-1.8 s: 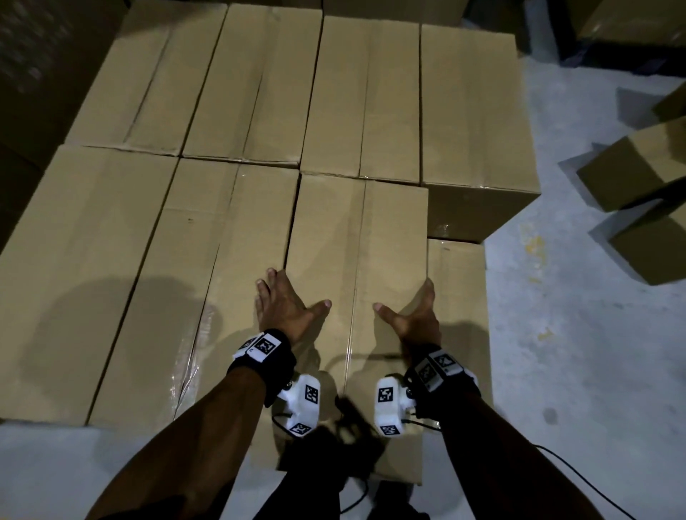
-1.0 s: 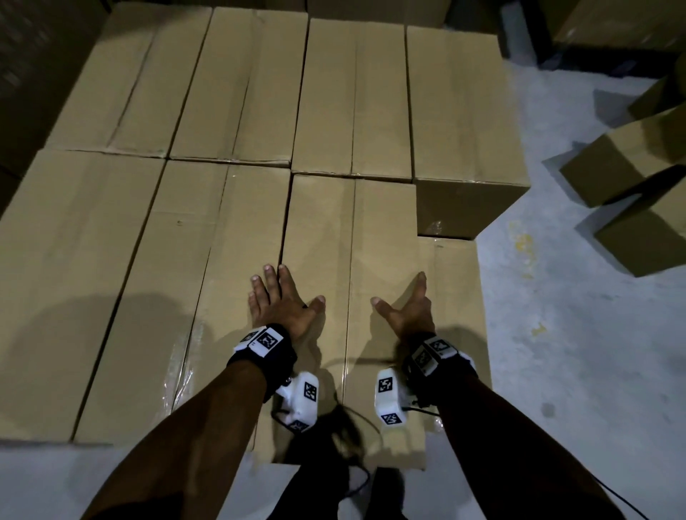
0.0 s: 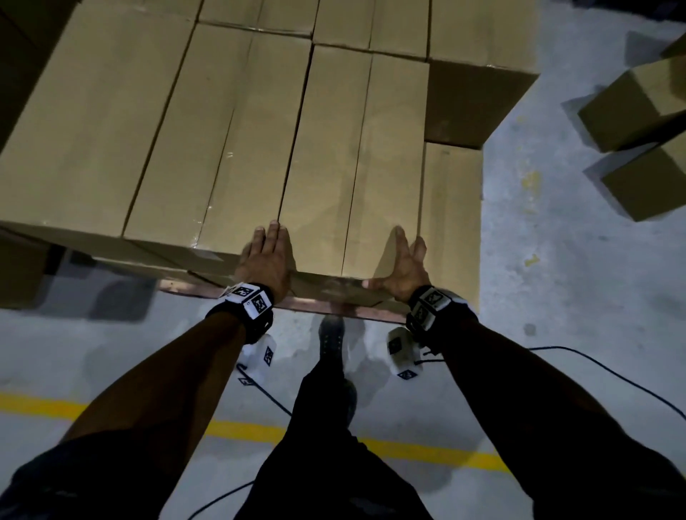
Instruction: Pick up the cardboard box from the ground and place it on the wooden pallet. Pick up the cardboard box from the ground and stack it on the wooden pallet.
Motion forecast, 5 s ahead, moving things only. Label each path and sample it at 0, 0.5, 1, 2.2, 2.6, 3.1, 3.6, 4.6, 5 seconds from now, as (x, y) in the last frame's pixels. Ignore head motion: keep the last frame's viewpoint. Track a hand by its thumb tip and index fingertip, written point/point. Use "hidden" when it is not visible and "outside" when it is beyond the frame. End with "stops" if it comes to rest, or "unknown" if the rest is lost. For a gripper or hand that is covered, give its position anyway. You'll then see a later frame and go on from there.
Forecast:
left hand: (285, 272)/(279, 225) (280, 270)/(280, 224) (277, 267)/(282, 225) (289, 274)/(286, 239) (356, 266)/(348, 234) (525, 268)/(530, 224) (655, 322)/(664, 283) outside outside
right hand: (365, 284)/(401, 227) (365, 282)/(401, 227) (366, 277)/(402, 223) (376, 277)/(398, 248) (447, 282)/(467, 261) (614, 334)/(644, 322) outside outside outside

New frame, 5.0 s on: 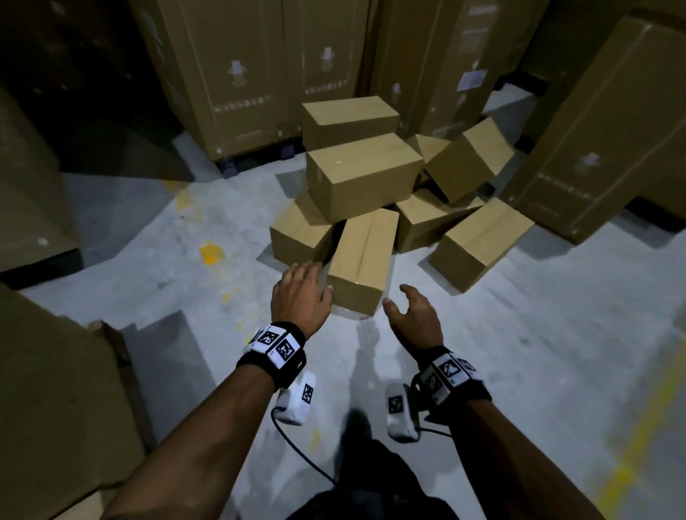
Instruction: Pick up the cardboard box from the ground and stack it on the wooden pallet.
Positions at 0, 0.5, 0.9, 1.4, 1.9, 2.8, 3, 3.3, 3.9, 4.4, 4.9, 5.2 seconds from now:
long taped cardboard box: (364, 175) (364, 175) (364, 175) (364, 175) (366, 174) (363, 210) (363, 209) (362, 207) (383, 205) (360, 208) (291, 267) (272, 329)
left hand: (328, 288)/(316, 265) (284, 161)/(277, 150) (288, 128)/(287, 123) (315, 106)/(320, 102) (346, 113)/(347, 110) (362, 151)/(368, 139) (362, 150)/(368, 139) (360, 146)/(367, 134) (361, 123)/(378, 107) (325, 99)/(355, 84) (265, 133)/(310, 121) (246, 176)/(300, 164)
right hand: (388, 304)/(402, 290) (334, 168)/(346, 168) (329, 142)/(343, 145) (341, 127)/(357, 135) (365, 130)/(380, 142) (369, 160)/(390, 169) (369, 160)/(391, 168) (366, 157)/(388, 167) (357, 133)/(383, 142) (301, 106)/(313, 110) (223, 150)/(196, 162) (193, 196)/(147, 224)

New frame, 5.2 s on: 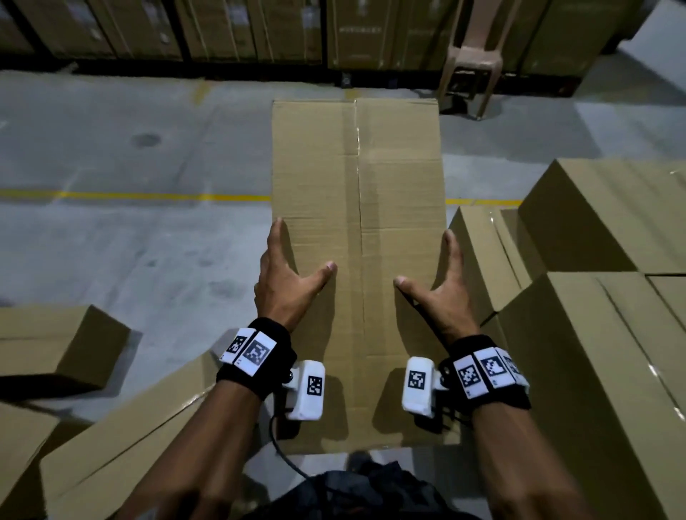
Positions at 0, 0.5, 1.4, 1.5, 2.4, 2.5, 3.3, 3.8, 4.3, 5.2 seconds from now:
long taped cardboard box: (361, 268) (407, 176) (449, 83) (459, 75) (507, 48) (502, 47) (452, 67) (490, 87) (520, 112) (537, 162)
left hand: (331, 263)/(273, 218) (388, 158)/(353, 128) (440, 71)/(427, 48) (454, 59)/(443, 37) (514, 47)/(526, 33) (510, 49)/(524, 37) (468, 79)/(497, 76) (508, 101)/(543, 103) (542, 123)/(576, 132) (554, 173)/(583, 186)
right hand: (396, 282)/(448, 230) (434, 183)/(482, 154) (463, 97)/(503, 87) (474, 85)/(513, 78) (510, 68)/(545, 67) (502, 68)/(533, 68) (443, 76)/(446, 93) (475, 97)/(467, 109) (503, 121)/(489, 134) (519, 166)/(499, 183)

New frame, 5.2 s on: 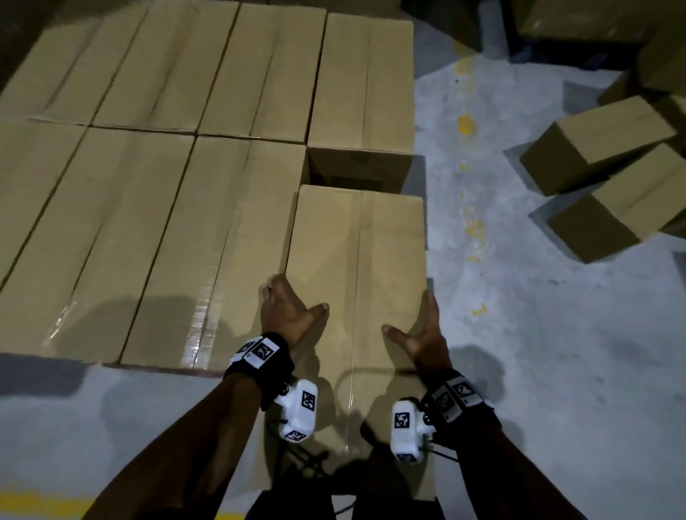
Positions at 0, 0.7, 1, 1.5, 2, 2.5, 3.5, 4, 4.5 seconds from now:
long taped cardboard box: (354, 327) (350, 325) (352, 318) (350, 314) (352, 312) (353, 294) (353, 277) (354, 267) (354, 265)
left hand: (325, 305)/(281, 282) (318, 318)/(282, 281) (300, 346)/(285, 304) (293, 372)/(278, 327) (293, 370)/(279, 324) (290, 366)/(280, 320) (284, 407)/(289, 348) (283, 393)/(285, 340) (279, 387)/(280, 339)
right hand: (386, 327)/(432, 294) (375, 327)/(419, 297) (375, 327)/(418, 301) (324, 429)/(350, 378) (306, 470)/(322, 408) (315, 439)/(316, 384) (338, 406)/(346, 372) (336, 394)/(347, 356) (338, 386)/(346, 350)

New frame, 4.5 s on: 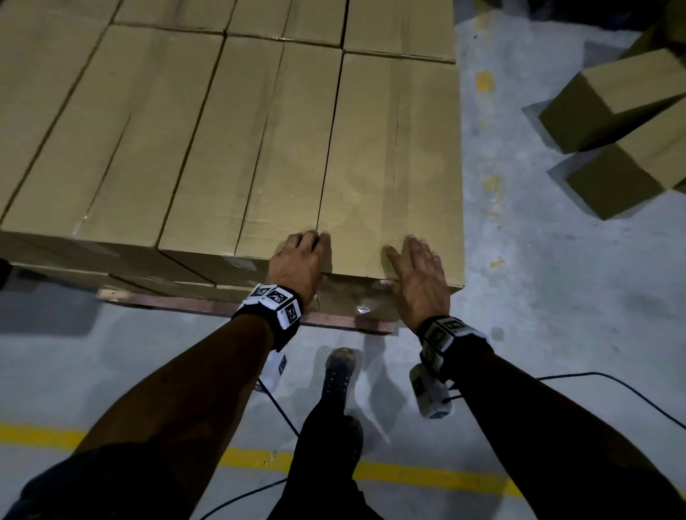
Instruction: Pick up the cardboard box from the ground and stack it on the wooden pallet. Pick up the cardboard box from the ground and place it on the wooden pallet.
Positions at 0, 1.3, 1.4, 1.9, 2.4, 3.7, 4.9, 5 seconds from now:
long taped cardboard box: (394, 166) (394, 162) (396, 162) (395, 162) (395, 162) (408, 139) (420, 121) (414, 129)
left hand: (323, 278)/(323, 229) (311, 283)/(316, 234) (326, 279)/(327, 234) (441, 247)/(430, 226) (498, 127)/(481, 123) (449, 133)/(408, 112) (455, 145)/(393, 161) (420, 164)/(371, 185)
right hand: (383, 277)/(391, 243) (392, 280)/(398, 248) (419, 285)/(426, 259) (570, 293)/(564, 283) (587, 146)/(579, 146) (441, 77)/(439, 96) (446, 75)/(448, 63) (429, 82)/(424, 70)

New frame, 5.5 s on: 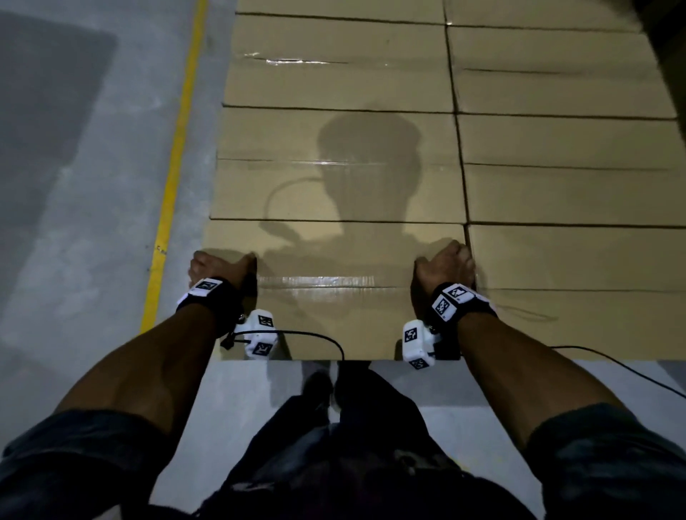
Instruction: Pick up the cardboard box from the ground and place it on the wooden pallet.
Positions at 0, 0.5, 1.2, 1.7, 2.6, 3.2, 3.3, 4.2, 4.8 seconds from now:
long taped cardboard box: (338, 287) (342, 288) (339, 292) (335, 292) (337, 291) (318, 284) stops
left hand: (252, 255)/(192, 255) (251, 245)/(198, 250) (254, 243)/(217, 267) (256, 245)/(217, 278) (249, 242)/(209, 268) (378, 240)/(361, 217) (430, 250)/(415, 227) (499, 249)/(458, 232) (499, 250)/(459, 234)
right hand: (423, 257)/(455, 246) (423, 239)/(463, 230) (429, 238)/(464, 229) (432, 238)/(464, 230) (432, 241)/(460, 230) (481, 274)/(497, 259) (521, 288)/(538, 275) (668, 266)/outside (660, 262)/outside

